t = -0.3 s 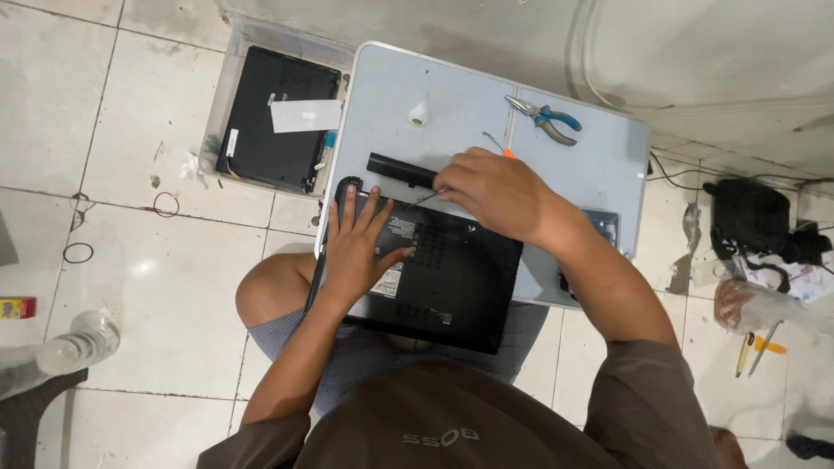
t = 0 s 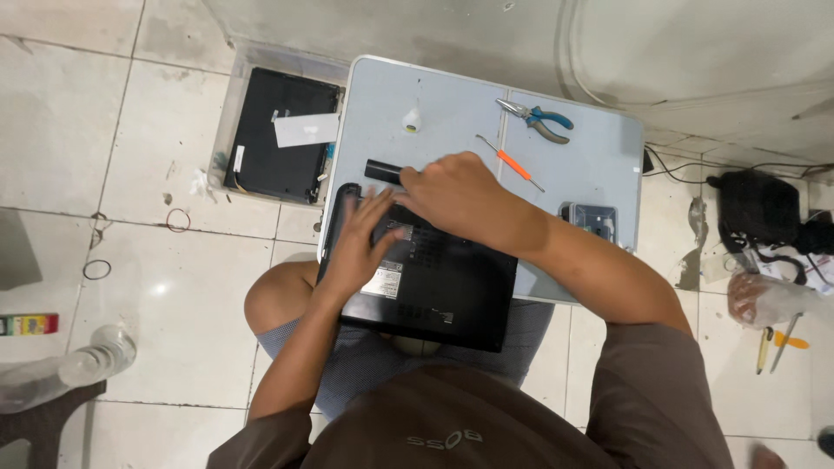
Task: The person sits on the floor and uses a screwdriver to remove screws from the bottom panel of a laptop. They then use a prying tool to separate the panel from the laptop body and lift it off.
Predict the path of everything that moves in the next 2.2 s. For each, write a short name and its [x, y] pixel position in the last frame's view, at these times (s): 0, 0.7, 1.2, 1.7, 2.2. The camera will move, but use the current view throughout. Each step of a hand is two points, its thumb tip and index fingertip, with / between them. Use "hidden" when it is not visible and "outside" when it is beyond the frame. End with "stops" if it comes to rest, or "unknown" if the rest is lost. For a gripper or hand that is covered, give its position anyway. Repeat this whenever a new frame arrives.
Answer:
purple-handled screwdriver: [401, 194] [407, 174] [406, 179] [399, 189] [409, 181]
left hand: [407, 235]/[399, 197] [422, 197]/[415, 189] [416, 194]/[410, 191] [409, 201]/[395, 204] [424, 210]/[407, 189]
right hand: [406, 195]/[417, 184] [416, 181]/[401, 184] [407, 198]/[387, 149] [394, 208]/[404, 143] [411, 188]/[400, 166]

